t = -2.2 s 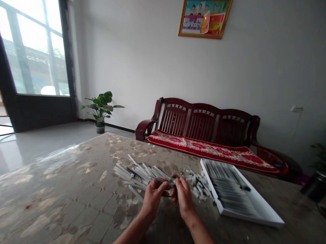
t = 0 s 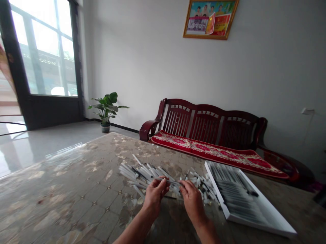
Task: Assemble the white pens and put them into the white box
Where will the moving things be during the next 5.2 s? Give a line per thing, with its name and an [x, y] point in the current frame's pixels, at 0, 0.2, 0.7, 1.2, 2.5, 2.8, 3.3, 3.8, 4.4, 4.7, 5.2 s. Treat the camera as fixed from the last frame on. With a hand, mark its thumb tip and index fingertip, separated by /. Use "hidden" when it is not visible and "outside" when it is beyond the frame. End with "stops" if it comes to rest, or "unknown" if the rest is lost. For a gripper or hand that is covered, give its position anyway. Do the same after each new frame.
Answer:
white pen: [168, 181] [169, 183] [175, 184] [239, 173] [245, 181] hidden hidden hidden hidden hidden hidden
black ink refill: [171, 197] [171, 197] [171, 197] [171, 197] [171, 197] [171, 197] [171, 197] [171, 197] [167, 197] [169, 194] [187, 182]
left hand: [168, 179]/[165, 178] [168, 180]/[165, 179] [174, 184]/[171, 181] [170, 181]/[167, 178] [167, 181]/[165, 180] [160, 175]/[158, 174] [158, 173]/[160, 175] [161, 176]/[164, 178] [162, 174]/[162, 179] [161, 174]/[161, 176] [164, 183]/[168, 179]
right hand: [181, 184]/[177, 182] [178, 184]/[176, 185] [182, 187]/[178, 188] [248, 180]/[244, 179] [255, 186]/[247, 183] [244, 190]/[237, 187] [182, 185]/[180, 186] [178, 185]/[178, 185] [177, 197]/[174, 197] [181, 194]/[177, 194] [193, 186]/[189, 185]

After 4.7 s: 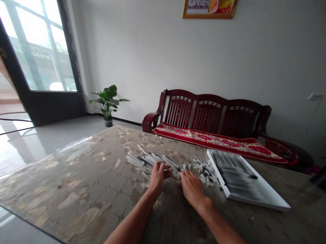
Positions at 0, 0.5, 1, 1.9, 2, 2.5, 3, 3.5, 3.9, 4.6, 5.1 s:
white pen: [164, 167] [170, 166] [170, 168] [177, 170] [180, 172] [177, 173] [175, 171] [176, 172] [176, 172] [176, 173] [181, 175]
black ink refill: [174, 178] [190, 168] [188, 171] [186, 173] hidden hidden hidden hidden hidden hidden hidden
small pen tip: hidden hidden hidden hidden hidden [200, 183] [191, 174] [188, 175] [187, 175] [186, 176] hidden
left hand: [166, 161]/[165, 163] [169, 169]/[172, 165] [169, 172]/[172, 168] [175, 169]/[174, 169] [182, 172]/[181, 174] [174, 170]/[173, 171] [174, 170]/[173, 171] [174, 170]/[173, 171] [175, 169]/[172, 171] [177, 169]/[173, 171] [179, 172]/[176, 173]
right hand: [185, 178]/[181, 178] [196, 171]/[192, 170] [196, 173]/[192, 173] [190, 176]/[187, 168] [186, 177]/[182, 169] [200, 187]/[199, 185] [191, 174]/[190, 174] [188, 176]/[188, 175] [189, 176]/[188, 176] [188, 178]/[184, 173] [189, 171]/[185, 172]

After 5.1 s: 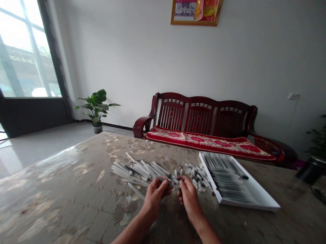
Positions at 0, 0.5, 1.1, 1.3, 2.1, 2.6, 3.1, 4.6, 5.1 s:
translucent pen cap: hidden hidden [194, 184] [191, 184] [180, 184] [179, 186] hidden hidden hidden
left hand: [168, 180]/[166, 181] [172, 181]/[171, 177] [170, 177]/[169, 182] [166, 176]/[165, 179] [167, 178]/[165, 179] [171, 183]/[169, 181] [167, 177]/[165, 174] [160, 188]/[168, 180] [158, 172]/[161, 173]
right hand: [179, 178]/[176, 179] [183, 177]/[179, 176] [195, 187]/[193, 184] [197, 187]/[194, 185] [180, 187]/[176, 184] [178, 191]/[175, 189] unknown

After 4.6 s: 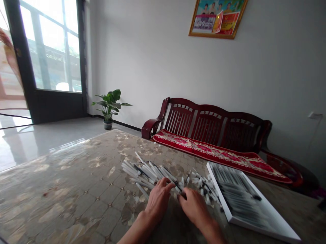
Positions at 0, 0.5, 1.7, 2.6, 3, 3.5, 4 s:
black ink refill: hidden hidden hidden [192, 179] [184, 179] [181, 178] [177, 176]
left hand: [167, 193]/[176, 186] [168, 177]/[169, 178] [157, 172]/[158, 175] [162, 175]/[162, 177] stops
right hand: [180, 196]/[180, 199] [192, 174]/[188, 175] [195, 182]/[190, 183] [194, 177]/[195, 178] [191, 178]/[192, 179] [192, 179]/[192, 180] [180, 183]/[179, 178]

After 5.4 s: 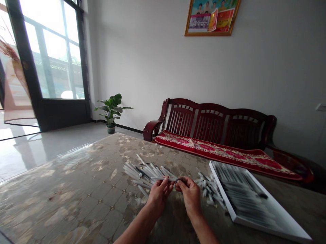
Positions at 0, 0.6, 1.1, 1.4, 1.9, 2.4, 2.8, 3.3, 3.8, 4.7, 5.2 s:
white pen: [167, 180] [167, 180] [168, 181] [170, 183] [171, 182] [172, 183] [174, 182] [173, 188] [169, 179] [171, 181] [172, 183]
left hand: [167, 178]/[166, 179] [168, 178]/[167, 179] [171, 178]/[168, 180] [172, 179]/[169, 182] [173, 179]/[170, 182] [174, 180]/[171, 182] [179, 184]/[178, 183] [174, 178]/[174, 185] [168, 175]/[166, 178] [169, 176]/[167, 178] [173, 180]/[171, 181]
right hand: [178, 180]/[179, 179] [179, 180]/[178, 181] [179, 181]/[178, 182] [181, 182]/[179, 186] [182, 180]/[179, 189] [180, 181]/[179, 190] [186, 179]/[188, 194] [186, 182]/[184, 186] [187, 185]/[180, 183] [179, 186]/[176, 182] [177, 188]/[173, 186]

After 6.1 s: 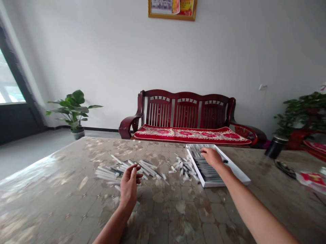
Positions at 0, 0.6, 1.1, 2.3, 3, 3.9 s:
white pen barrel: hidden [114, 171] [103, 173] [88, 183] [103, 179] [118, 170]
pile of white pen barrels: [126, 171] [126, 171] [126, 171] [124, 175] [144, 182] [151, 187]
left hand: [137, 166]/[137, 165] [114, 168]/[116, 166] [103, 172]/[109, 171] [87, 179]/[99, 172] [100, 174]/[112, 171] [124, 165]/[127, 167]
right hand: [202, 154]/[198, 153] [211, 154]/[207, 155] [144, 176]/[146, 174] [117, 166]/[124, 155] [133, 186]/[131, 175] [159, 159]/[156, 156]

